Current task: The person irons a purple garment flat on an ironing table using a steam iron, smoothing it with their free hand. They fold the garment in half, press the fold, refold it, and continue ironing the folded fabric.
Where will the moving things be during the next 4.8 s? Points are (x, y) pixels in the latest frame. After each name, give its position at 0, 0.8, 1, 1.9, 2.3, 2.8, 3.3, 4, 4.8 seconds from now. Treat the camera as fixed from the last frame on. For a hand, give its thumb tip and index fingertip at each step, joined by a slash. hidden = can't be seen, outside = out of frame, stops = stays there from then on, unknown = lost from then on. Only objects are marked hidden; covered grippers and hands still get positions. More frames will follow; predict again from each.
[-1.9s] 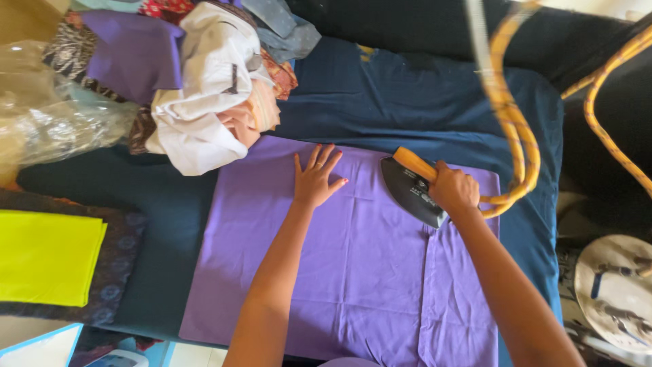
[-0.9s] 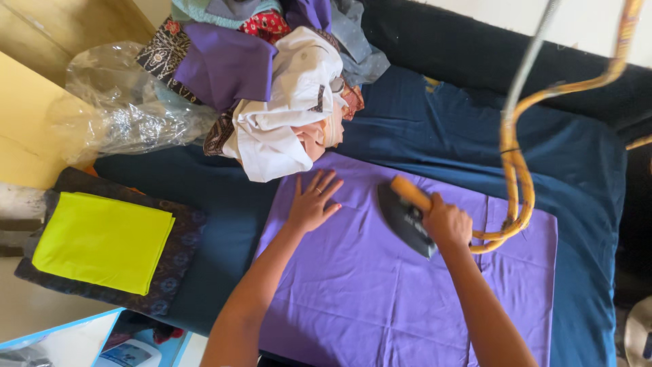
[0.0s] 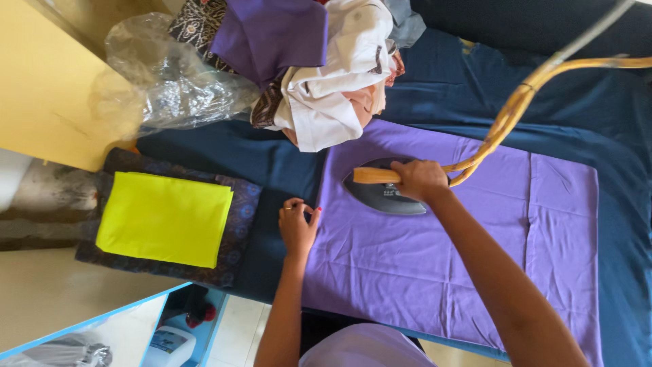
steam iron with orange handle: (390, 188) (378, 219) (377, 206) (391, 281) (467, 218) (471, 305) (537, 279) (531, 231) (574, 154)
left hand: (318, 209)/(309, 211) (306, 226)/(301, 227) (305, 230)/(301, 238) (338, 238)/(308, 218) (341, 251)/(323, 223) (416, 234)/(405, 206) (465, 274)/(465, 238) (428, 216)/(422, 188) (380, 191)/(362, 169)
right hand: (398, 180)/(396, 168) (386, 210)/(387, 199) (387, 198)/(389, 188) (406, 282)/(395, 268) (488, 210)/(494, 206) (485, 309)/(474, 287) (563, 288)/(556, 269) (551, 232)/(543, 213) (598, 145)/(603, 130)

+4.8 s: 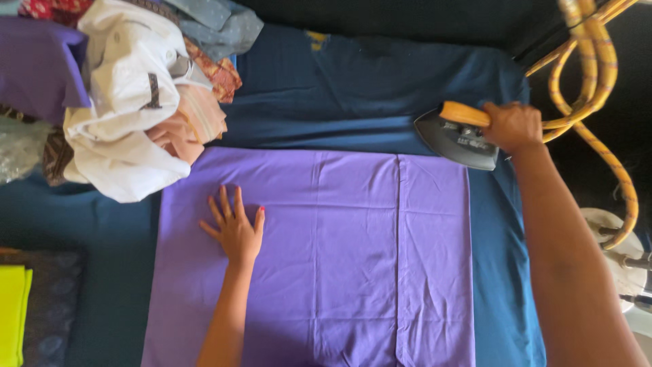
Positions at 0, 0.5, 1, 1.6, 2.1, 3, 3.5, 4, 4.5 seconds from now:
light purple rectangular cloth: (314, 263) (317, 262) (314, 277) (312, 304) (314, 300) (317, 310) (339, 271) (344, 241) (344, 241)
left hand: (263, 209)/(238, 188) (286, 155)/(291, 119) (251, 153)/(252, 153) (155, 257)/(151, 258) (148, 352)/(146, 349) (191, 244)/(182, 239) (185, 196)/(183, 189) (360, 227)/(359, 198) (255, 199)/(235, 171)
right hand: (481, 125)/(484, 108) (414, 172)/(417, 144) (457, 190)/(456, 184) (483, 271)/(479, 267) (468, 354)/(464, 345) (459, 251)/(465, 239) (528, 218)/(541, 217) (375, 227)/(383, 202) (475, 170)/(501, 142)

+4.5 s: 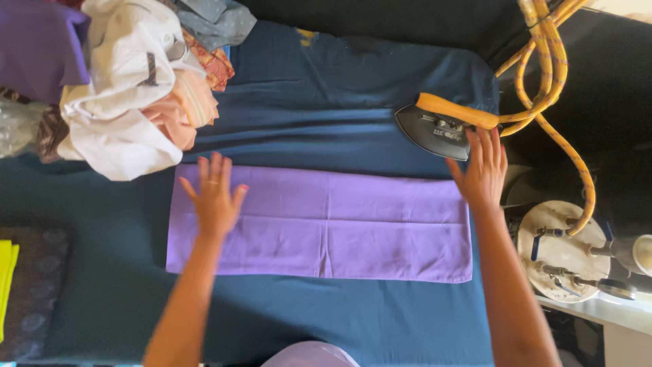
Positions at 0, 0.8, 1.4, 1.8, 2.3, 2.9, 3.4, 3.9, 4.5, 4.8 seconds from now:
steam iron with orange handle: (437, 127) (431, 181) (329, 211) (308, 219) (260, 198) (225, 204) (252, 223) (258, 232) (364, 180) (359, 236)
left hand: (244, 187)/(225, 160) (340, 222)/(329, 191) (258, 212)/(244, 185) (220, 213)/(206, 186) (212, 212)/(186, 186) (194, 240)/(190, 226) (194, 256)/(199, 233) (216, 222)/(208, 196) (252, 223)/(258, 191) (307, 220)/(297, 192)
right hand: (450, 162)/(472, 135) (447, 176)/(454, 152) (332, 205)/(347, 195) (318, 222)/(311, 204) (265, 196)/(267, 181) (226, 195)/(226, 180) (263, 208)/(269, 204) (257, 224)/(271, 213) (370, 163)/(389, 159) (366, 231)/(378, 217)

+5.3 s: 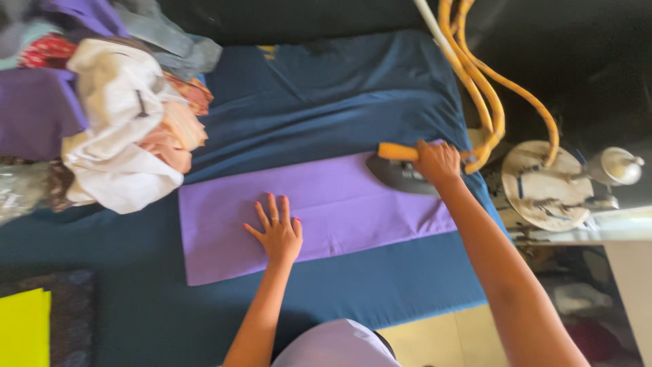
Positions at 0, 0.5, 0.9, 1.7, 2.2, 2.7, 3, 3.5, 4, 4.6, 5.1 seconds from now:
steam iron with orange handle: (407, 170) (425, 217) (426, 176) (382, 181) (347, 198) (312, 200) (263, 190) (223, 196) (247, 252) (286, 197) (366, 198)
left hand: (296, 220)/(282, 197) (343, 228)/(328, 200) (341, 227)/(326, 200) (343, 221)/(327, 193) (240, 227)/(215, 205) (194, 239)/(179, 240) (205, 241)/(199, 252) (210, 258)/(204, 264) (202, 245)/(171, 239) (256, 209)/(242, 187) (255, 219)/(228, 199)
right hand: (416, 155)/(419, 148) (439, 218)/(428, 207) (438, 169)/(441, 161) (387, 166)/(395, 161) (350, 189)/(351, 174) (310, 191)/(313, 175) (261, 175)/(271, 163) (211, 181)/(222, 171) (244, 256)/(242, 234) (285, 184)/(287, 176) (371, 187)/(374, 166)

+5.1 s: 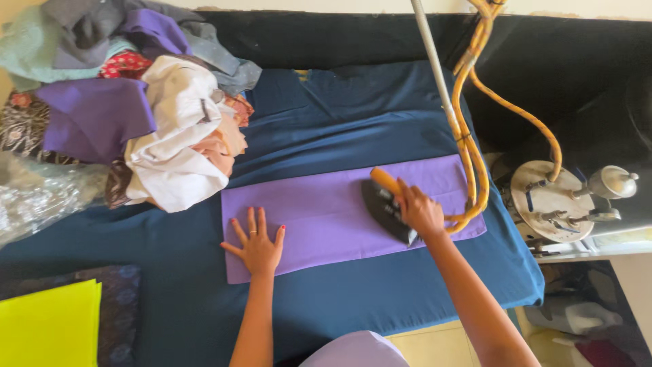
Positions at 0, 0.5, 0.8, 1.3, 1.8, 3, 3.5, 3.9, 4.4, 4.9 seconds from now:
steam iron with orange handle: (391, 207) (416, 225) (449, 216) (434, 181) (416, 164) (353, 205) (305, 210) (264, 215) (270, 248) (369, 195)
left hand: (283, 228)/(259, 208) (352, 226)/(333, 200) (349, 230)/(330, 203) (348, 229)/(328, 202) (338, 228)/(321, 204) (229, 245)/(216, 233) (233, 241)/(226, 246) (236, 245)/(230, 253) (240, 267)/(218, 250) (241, 262)/(236, 254)
right hand: (396, 197)/(398, 178) (411, 229)/(416, 224) (449, 222)/(452, 214) (431, 187)/(435, 181) (413, 149)/(426, 154) (348, 206)/(362, 192) (300, 209)/(318, 196) (252, 219)/(268, 204) (258, 249)/(278, 231) (367, 177)/(388, 181)

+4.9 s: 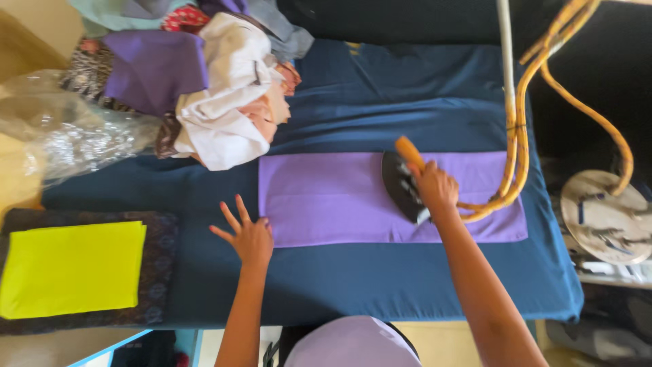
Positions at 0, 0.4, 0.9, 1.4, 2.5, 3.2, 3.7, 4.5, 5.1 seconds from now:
steam iron with orange handle: (407, 183) (422, 212) (478, 165) (467, 133) (469, 128) stops
light purple rectangular cloth: (390, 198) (390, 198) (390, 198) (390, 198) (393, 165) (372, 219) (375, 219) (375, 219) (375, 226)
left hand: (270, 230)/(266, 222) (346, 207)/(332, 183) (341, 215)/(327, 190) (292, 188)/(280, 161) (186, 170)/(193, 162) (232, 270)/(240, 261) (312, 231)/(300, 206) (257, 208)/(245, 194) (252, 201)/(249, 190)
right hand: (408, 164)/(430, 172) (418, 202)/(436, 198) (476, 158)/(501, 156) (464, 148)/(469, 138) (604, 158)/(594, 152) (510, 258)/(496, 250) (378, 236)/(379, 216) (404, 209)/(406, 196) (471, 187)/(471, 182)

